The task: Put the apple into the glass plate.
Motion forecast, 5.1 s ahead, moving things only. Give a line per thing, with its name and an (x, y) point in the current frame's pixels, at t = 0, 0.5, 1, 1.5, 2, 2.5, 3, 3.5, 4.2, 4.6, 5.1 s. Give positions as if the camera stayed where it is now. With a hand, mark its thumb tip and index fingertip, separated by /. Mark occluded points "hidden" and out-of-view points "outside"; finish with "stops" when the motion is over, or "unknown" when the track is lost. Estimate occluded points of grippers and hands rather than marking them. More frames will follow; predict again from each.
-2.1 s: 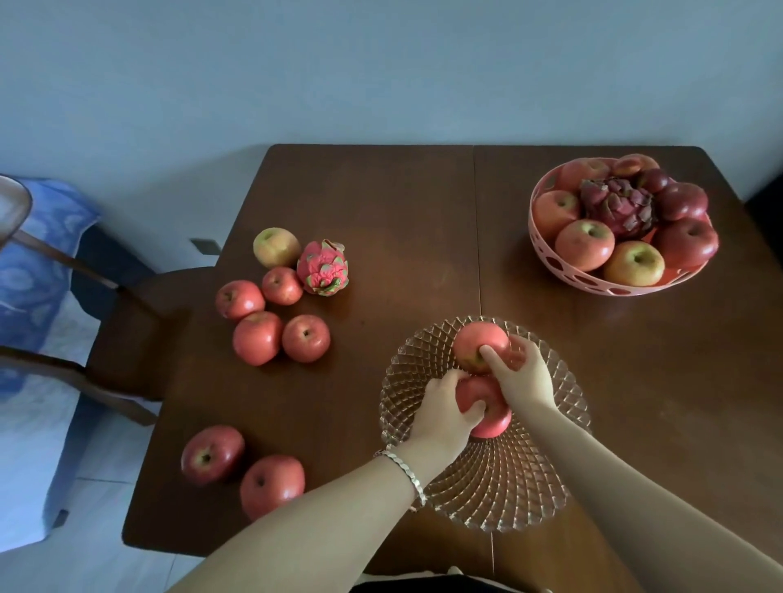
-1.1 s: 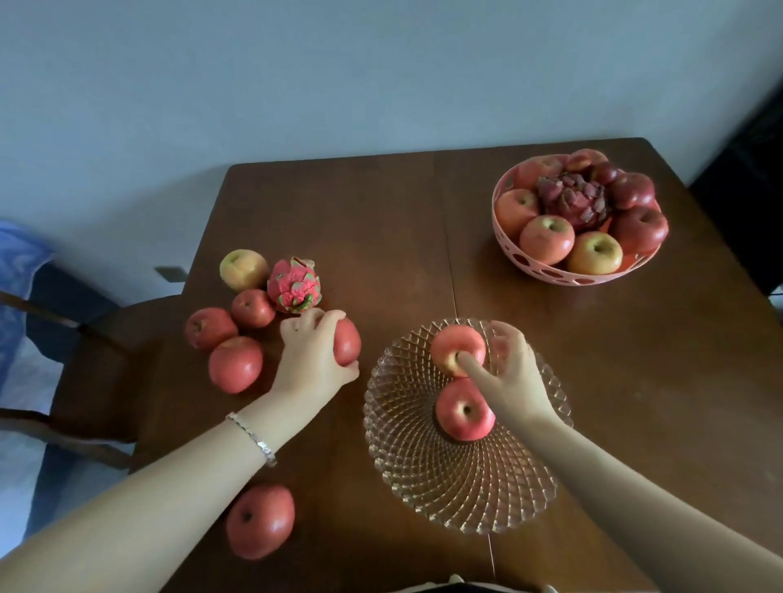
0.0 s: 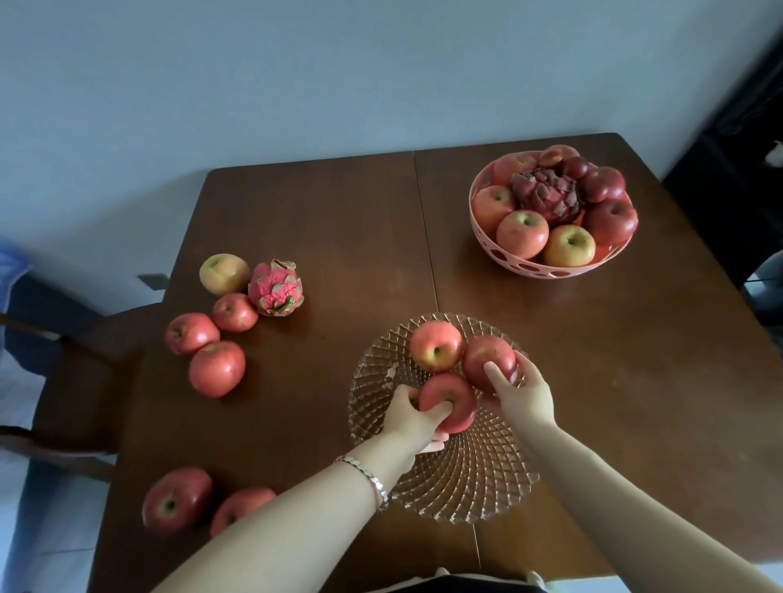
large red apple: (242, 510) (242, 510) (266, 512) (504, 406) (509, 427) (507, 424) (512, 421) stops
large dark red apple: (177, 500) (177, 500) (177, 500) (177, 500) (177, 500) (177, 500) (177, 500) (287, 486) (469, 463) (460, 470) (462, 469)
left hand: (451, 403)/(432, 398) (412, 401)/(393, 372) (304, 510)/(282, 459) (498, 369)/(470, 364) (453, 419)/(445, 373) (454, 417)/(446, 372) (420, 409)/(412, 354) (219, 485)/(207, 443) (450, 413)/(448, 423) (429, 426)/(441, 386) (420, 427)/(439, 385)
right hand: (480, 364)/(507, 350) (485, 365)/(515, 346) (482, 374)/(514, 349) (464, 422)/(491, 360) (496, 403)/(527, 400) (497, 400)/(524, 392) (440, 451)/(436, 396) (440, 444)/(425, 401) (441, 493)/(464, 413) (445, 506)/(458, 442) (459, 526)/(467, 458)

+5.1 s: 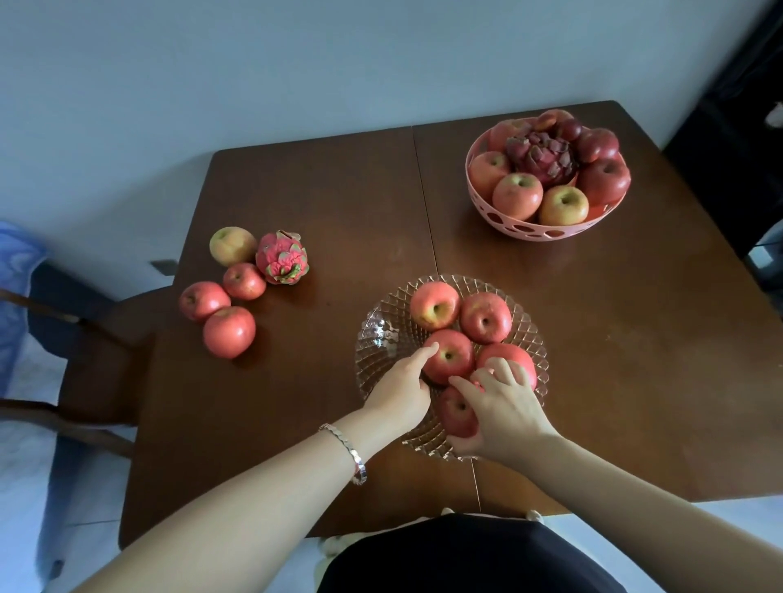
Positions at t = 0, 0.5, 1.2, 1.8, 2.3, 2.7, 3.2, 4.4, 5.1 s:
red apple: (229, 331) (229, 331) (222, 329) (277, 321) (407, 399) (403, 397) (397, 385) (408, 405) (410, 401)
red apple: (204, 301) (204, 301) (205, 299) (217, 305) (325, 342) (333, 363) (317, 371) (367, 339) (400, 340)
left hand: (420, 375)/(437, 338) (417, 376)/(438, 339) (205, 307)/(193, 283) (233, 305)/(213, 294) (340, 347)/(323, 315) (351, 363)/(330, 332) (336, 366)/(310, 334) (387, 349)/(357, 309) (409, 351)/(397, 312)
right hand: (458, 462)/(465, 405) (450, 462)/(465, 406) (220, 340)/(236, 295) (238, 342)/(266, 291) (382, 439)/(401, 377) (376, 424)/(391, 351) (388, 416)/(379, 344) (404, 425)/(377, 382) (402, 406)/(402, 384)

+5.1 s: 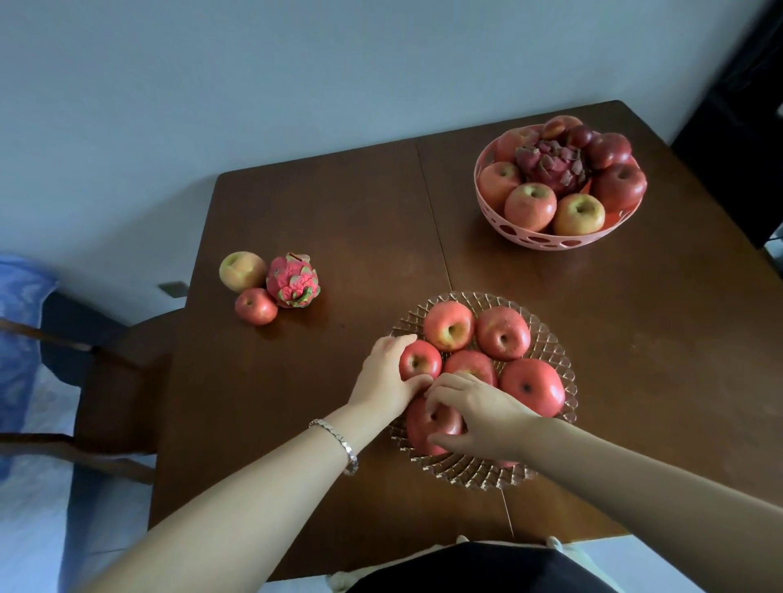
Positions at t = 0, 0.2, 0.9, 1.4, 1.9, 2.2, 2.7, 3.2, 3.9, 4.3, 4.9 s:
small red apple: (256, 306) (256, 306) (251, 304) (258, 315) (409, 317) (464, 333) stops
yellow-green apple: (242, 271) (242, 271) (239, 269) (249, 272) (318, 326) (416, 381) (470, 391) (475, 393) (468, 395) stops
pink dragon fruit: (292, 280) (292, 280) (292, 280) (292, 280) (292, 280) (292, 280) (292, 280) (292, 280) (292, 280) (293, 271) (459, 264)
left hand: (431, 374)/(415, 333) (413, 351)/(402, 312) (231, 273)/(215, 245) (254, 280)/(235, 254) (332, 342)/(311, 289) (439, 407)/(417, 339) (499, 415)/(456, 346) (500, 426)/(463, 348) (348, 288)/(318, 270) (319, 272)/(277, 259) (487, 283)/(439, 220)
right hand: (428, 434)/(426, 410) (423, 411)/(419, 402) (250, 308)/(253, 281) (250, 339)/(255, 296) (388, 350)/(405, 290) (448, 370)/(448, 305) (474, 359)/(437, 309) (474, 346)/(451, 307) (441, 307)/(434, 289) (423, 289)/(413, 280) (445, 236)/(449, 233)

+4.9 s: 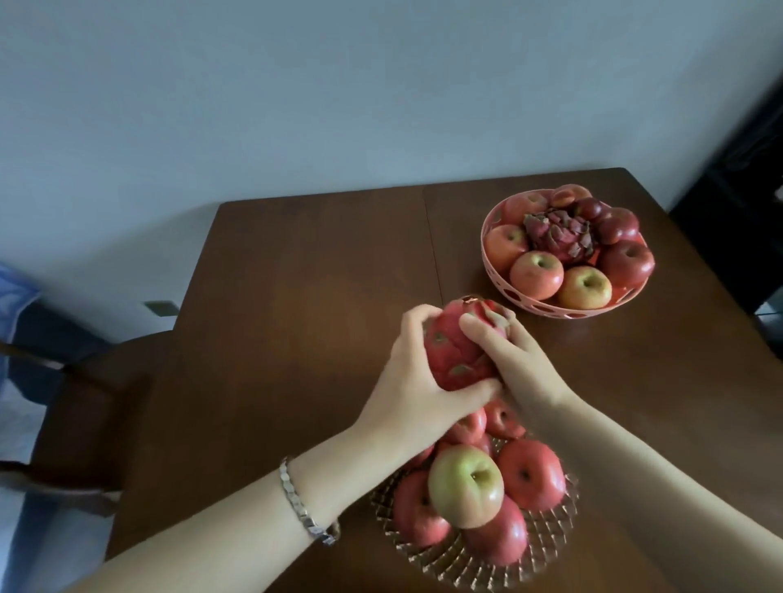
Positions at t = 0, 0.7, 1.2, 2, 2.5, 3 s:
red apple with yellow patch: (441, 387) (441, 387) (441, 387) (441, 387) (426, 335) (393, 235)
red apple: (504, 416) (504, 416) (504, 416) (504, 416) (481, 344) (434, 245)
large red apple: (531, 473) (531, 473) (531, 473) (531, 473) (524, 427) (458, 308)
large dark red apple: (497, 532) (497, 532) (497, 532) (497, 532) (480, 463) (424, 328)
red apple: (420, 509) (420, 509) (420, 509) (420, 509) (409, 458) (370, 329)
red apple: (420, 456) (420, 456) (420, 456) (420, 456) (391, 374) (360, 260)
small red apple: (465, 425) (465, 425) (465, 425) (465, 425) (438, 354) (396, 243)
yellow-green apple: (465, 485) (467, 481) (449, 476) (437, 477) (418, 411) (376, 286)
pink dragon fruit: (465, 345) (536, 450) (511, 461) (513, 464) (490, 399) (430, 281)
patterned glass plate: (472, 484) (472, 484) (472, 484) (471, 470) (453, 415) (406, 300)
left hand: (497, 380)/(450, 304) (484, 521)/(472, 432) (459, 520)/(464, 440) (458, 454)/(392, 402) (423, 378)/(376, 346) (377, 256)/(345, 249)
right hand: (455, 323)/(456, 308) (527, 420)/(535, 414) (501, 438)/(513, 419) (538, 466)/(547, 411) (495, 378)/(508, 356) (436, 254)/(447, 264)

